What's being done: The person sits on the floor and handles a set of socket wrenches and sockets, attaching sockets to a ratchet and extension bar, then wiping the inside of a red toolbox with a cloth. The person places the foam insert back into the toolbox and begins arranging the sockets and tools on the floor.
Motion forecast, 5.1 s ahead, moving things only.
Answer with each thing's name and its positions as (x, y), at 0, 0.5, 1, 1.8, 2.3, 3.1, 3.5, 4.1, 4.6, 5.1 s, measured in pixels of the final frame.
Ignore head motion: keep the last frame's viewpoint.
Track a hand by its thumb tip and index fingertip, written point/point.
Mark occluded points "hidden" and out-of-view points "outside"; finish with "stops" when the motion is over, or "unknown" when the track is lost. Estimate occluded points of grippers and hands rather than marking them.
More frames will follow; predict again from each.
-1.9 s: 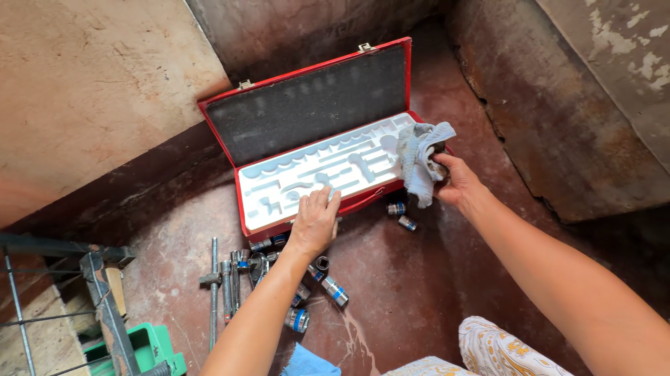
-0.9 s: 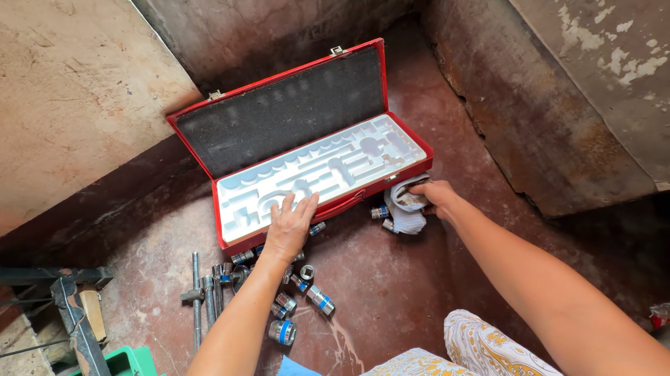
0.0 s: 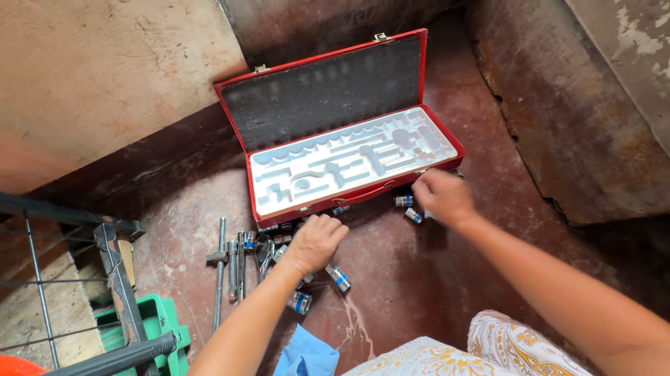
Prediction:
red metal toolbox with white insert: (338, 133) (338, 133) (338, 133) (338, 133) (332, 134) (352, 134) stops
chrome socket with blue band: (404, 201) hidden hidden (347, 237) (327, 258) (327, 258) (327, 258) (327, 258) (303, 255) (284, 246)
small chrome socket with blue band: (414, 215) (414, 215) (414, 215) (414, 215) (414, 215) (414, 215) (377, 236) (327, 265) (290, 241) (278, 234)
left hand: (331, 239)/(344, 223) (358, 234)/(352, 209) (333, 239)/(328, 226) (311, 248)/(296, 238) (262, 218)/(259, 237) (252, 213)/(262, 221) (278, 231)/(268, 215) (257, 228)/(250, 212) (267, 291)/(253, 267) (263, 303)/(246, 287)
right hand: (419, 185)/(423, 182) (406, 216)/(398, 202) (408, 213)/(401, 202) (348, 247)/(340, 222) (417, 181)/(416, 167) (409, 194)/(411, 182) (411, 230)/(407, 218) (328, 277)/(318, 245) (299, 266)/(298, 233) (281, 254)/(282, 223)

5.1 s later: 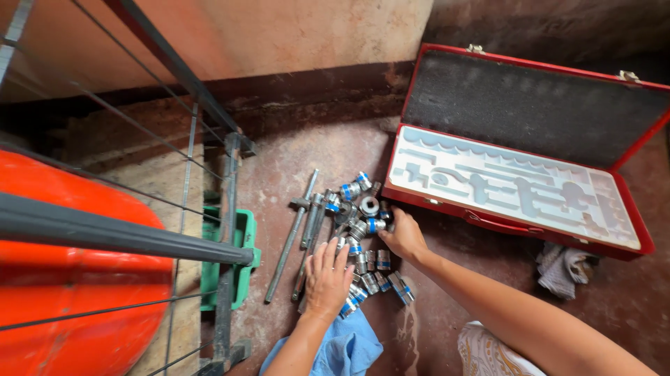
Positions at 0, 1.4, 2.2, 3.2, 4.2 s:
red metal toolbox with white insert: (520, 155) (520, 155) (520, 155) (520, 155) (535, 168)
small chrome socket with blue band: (385, 212) (398, 221) hidden hidden hidden
large wide chrome socket: (368, 206) (340, 179) (333, 175) stops
left hand: (352, 267)/(345, 244) (344, 181)/(337, 167) (359, 198)/(366, 191) (358, 221)/(360, 202) (421, 192)/(419, 203)
right hand: (380, 232)/(393, 204) (429, 265)/(419, 252) (384, 240)/(385, 219) (372, 231)/(368, 207) (562, 290)/(580, 282)

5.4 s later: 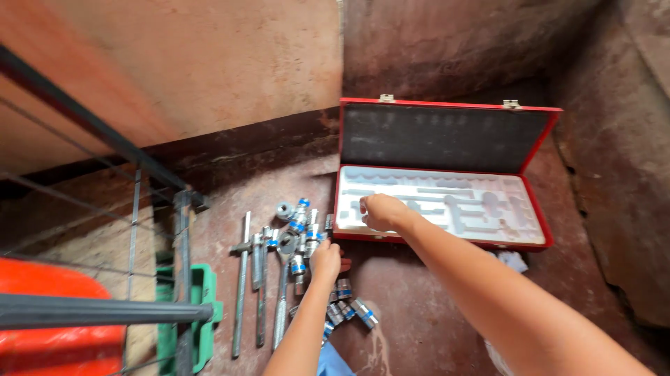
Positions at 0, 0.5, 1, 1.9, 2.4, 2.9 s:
medium chrome socket with blue band: (343, 288) (343, 288) (343, 288) (350, 281) (338, 254) (317, 260)
left hand: (334, 244)/(334, 237) (333, 231)/(333, 216) (325, 210)/(325, 204) (333, 232)/(332, 214) (269, 233)/(262, 227) (299, 291)/(289, 289)
right hand: (368, 219)/(366, 210) (361, 225)/(359, 219) (367, 228)/(359, 223) (362, 305)/(358, 273) (342, 263)/(348, 252) (336, 268)/(350, 276)

